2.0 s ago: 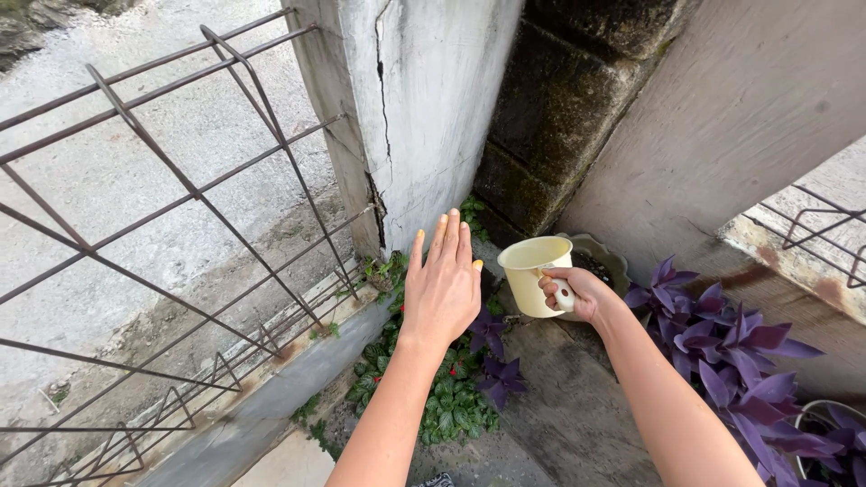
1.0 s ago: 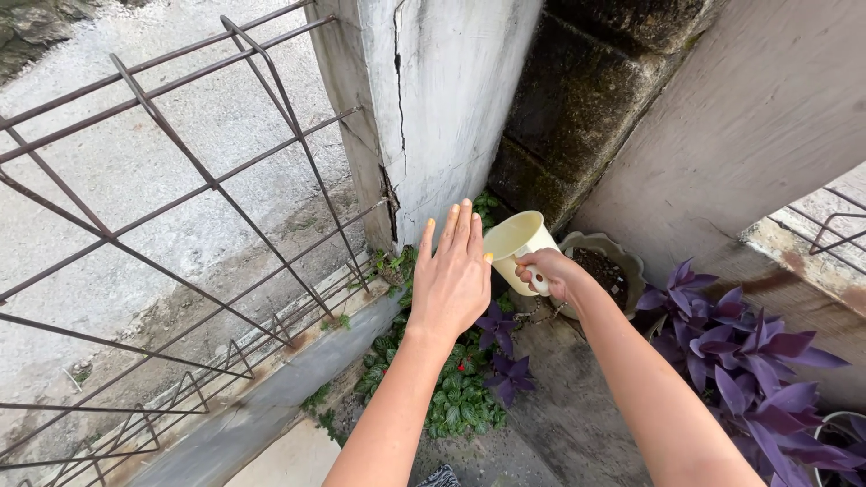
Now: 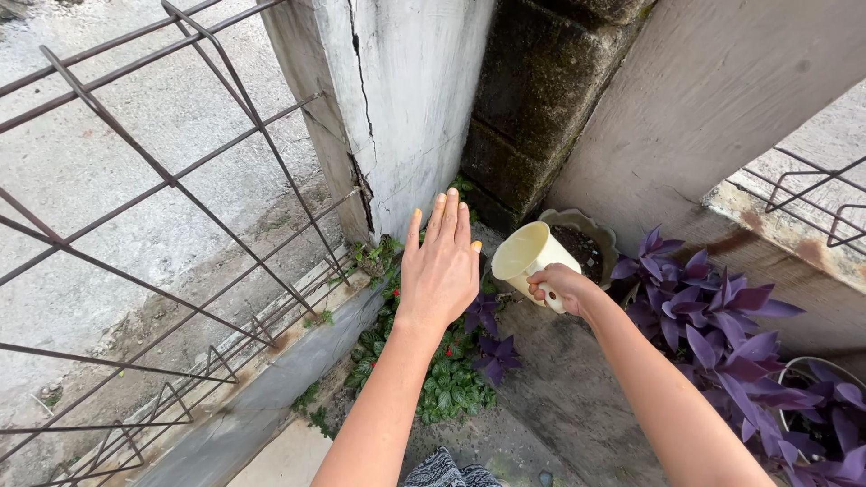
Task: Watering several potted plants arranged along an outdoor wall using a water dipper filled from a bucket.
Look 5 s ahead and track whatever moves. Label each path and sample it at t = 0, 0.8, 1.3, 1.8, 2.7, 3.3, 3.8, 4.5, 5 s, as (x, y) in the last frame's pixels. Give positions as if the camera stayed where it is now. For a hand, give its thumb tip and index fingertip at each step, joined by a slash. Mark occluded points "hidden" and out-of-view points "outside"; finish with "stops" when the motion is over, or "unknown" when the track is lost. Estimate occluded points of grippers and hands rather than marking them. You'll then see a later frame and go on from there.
cream plastic water dipper: (534, 262) (619, 248) (665, 233) (658, 220) (662, 221) (699, 215) (697, 208) (774, 210) outside
left hand: (475, 244)/(459, 202) (527, 233)/(515, 190) (565, 230)/(556, 186) (564, 216)/(554, 173) (570, 214)/(561, 172) (572, 220)/(563, 179) (587, 230)/(578, 186) (650, 257)/(644, 210) (800, 340)/(807, 287)
right hand: (531, 277)/(531, 279) (651, 267)/(647, 265) (658, 261)/(661, 254) (639, 242)/(644, 235) (627, 254)/(637, 240) (640, 261)/(658, 247) (655, 284)/(670, 255) (773, 273)/(770, 256) outside

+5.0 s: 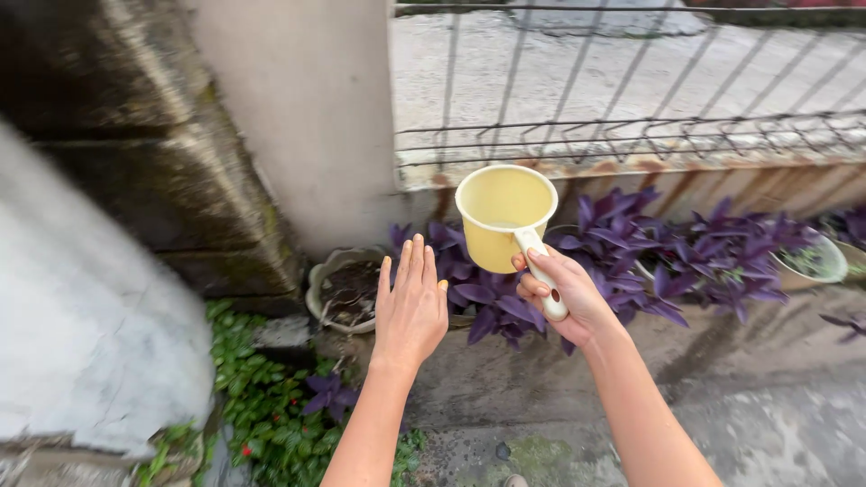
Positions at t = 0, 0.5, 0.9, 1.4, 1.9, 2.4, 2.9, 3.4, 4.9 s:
cream plastic water dipper: (506, 216) (677, 234) (829, 236) outside outside outside outside outside outside
left hand: (442, 284)/(424, 246) (583, 276)/(576, 239) (708, 268)/(704, 228) outside outside outside outside outside outside
right hand: (532, 250)/(522, 254) (699, 274)/(685, 272) (849, 279)/(831, 277) outside outside outside outside outside outside

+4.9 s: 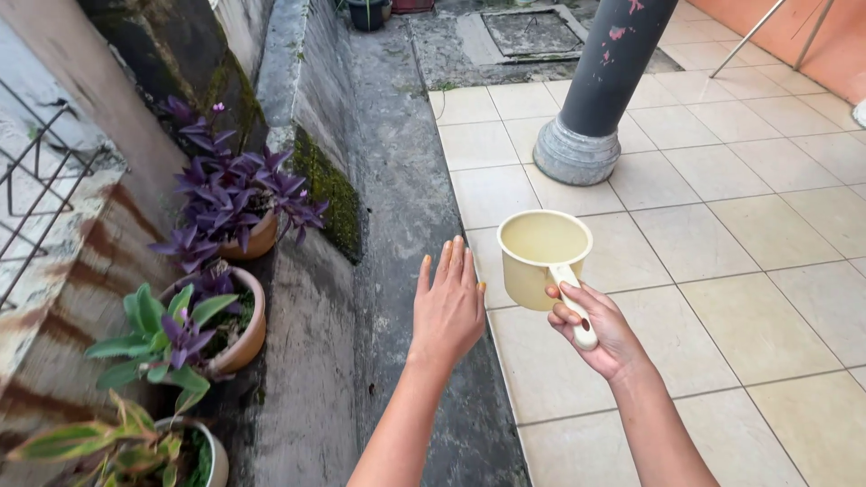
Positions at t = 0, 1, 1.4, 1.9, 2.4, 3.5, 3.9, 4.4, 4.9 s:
cream plastic water dipper: (544, 257) (539, 52) (530, 27) outside outside outside outside outside outside
left hand: (480, 285)/(464, 249) (495, 76)/(482, 59) (487, 46)/(476, 30) (468, 4)/outside outside outside outside outside outside
right hand: (566, 285)/(554, 284) (553, 64)/(547, 70) (544, 36)/(536, 42) outside/(511, 4) outside outside outside outside outside

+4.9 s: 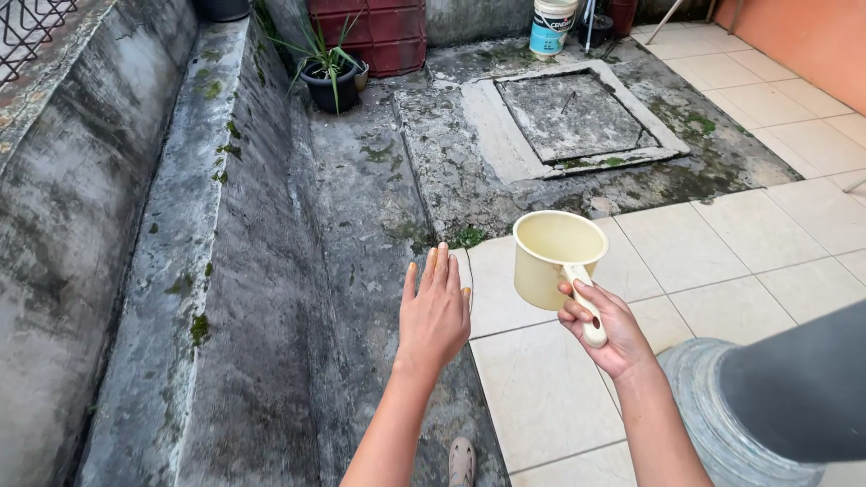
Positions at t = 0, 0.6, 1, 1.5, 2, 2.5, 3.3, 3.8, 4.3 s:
cream plastic water dipper: (558, 258) (552, 159) (530, 120) (506, 77) (504, 55) (507, 13) outside outside outside
left hand: (466, 290)/(449, 255) (473, 188)/(457, 163) (453, 137)/(440, 115) (436, 82)/(426, 63) (436, 60)/(428, 43) (450, 13)/outside outside outside outside
right hand: (579, 282)/(567, 283) (570, 176)/(560, 181) (545, 133)/(538, 138) (518, 87)/(511, 91) (514, 65)/(508, 68) (516, 20)/(511, 24) outside outside outside

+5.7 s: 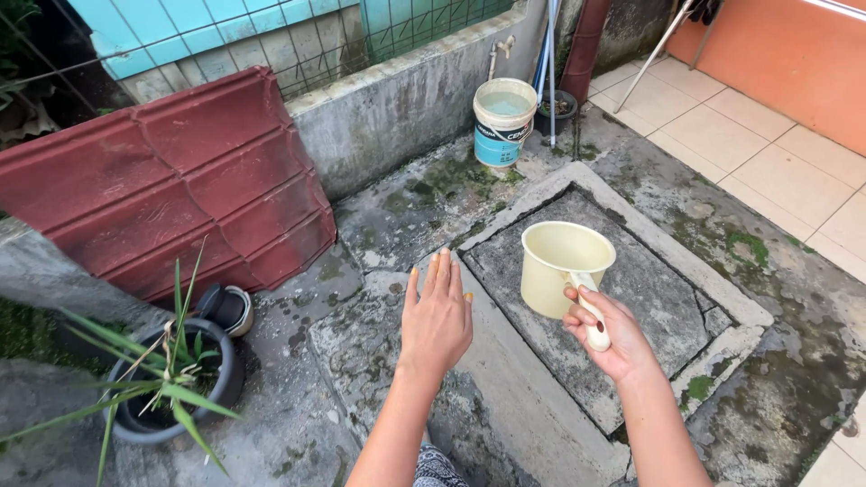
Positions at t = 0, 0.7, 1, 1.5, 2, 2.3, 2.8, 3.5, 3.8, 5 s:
cream plastic water dipper: (566, 268) (560, 200) (546, 171) (539, 117) (564, 67) (561, 37) (541, 7) outside (513, 25) (483, 86)
left hand: (467, 298)/(449, 261) (470, 214)/(456, 183) (459, 174)/(449, 146) (459, 114)/(452, 89) (493, 65)/(484, 44) (495, 35)/(487, 15) (485, 3)/outside outside outside (436, 15)/(426, 6)
right hand: (584, 290)/(572, 286) (575, 219)/(565, 217) (557, 187)/(549, 188) (549, 131)/(544, 133) (573, 79)/(566, 83) (570, 46)/(563, 52) (549, 14)/(543, 20) outside/(523, 1) (517, 27)/(514, 34) (478, 96)/(484, 100)

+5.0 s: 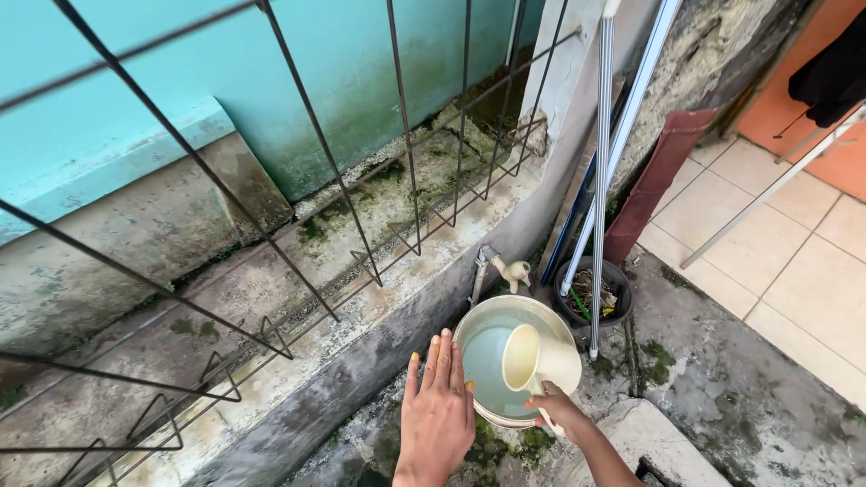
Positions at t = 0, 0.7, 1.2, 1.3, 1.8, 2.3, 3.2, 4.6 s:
cream plastic water dipper: (541, 363) (500, 346) (484, 337) (486, 330) (500, 302) (508, 265) (479, 177) outside
left hand: (467, 387)/(449, 344) (430, 359)/(409, 322) (421, 329)/(402, 299) (422, 321)/(403, 290) (430, 274)/(418, 243) (444, 232)/(437, 200) (382, 158)/(366, 134) outside
right hand: (529, 397)/(537, 385) (510, 391)/(509, 379) (500, 362)/(500, 365) (499, 353)/(500, 356) (497, 346)/(501, 344) (509, 319)/(512, 306) (498, 231)/(500, 219) (102, 248)/(107, 240)

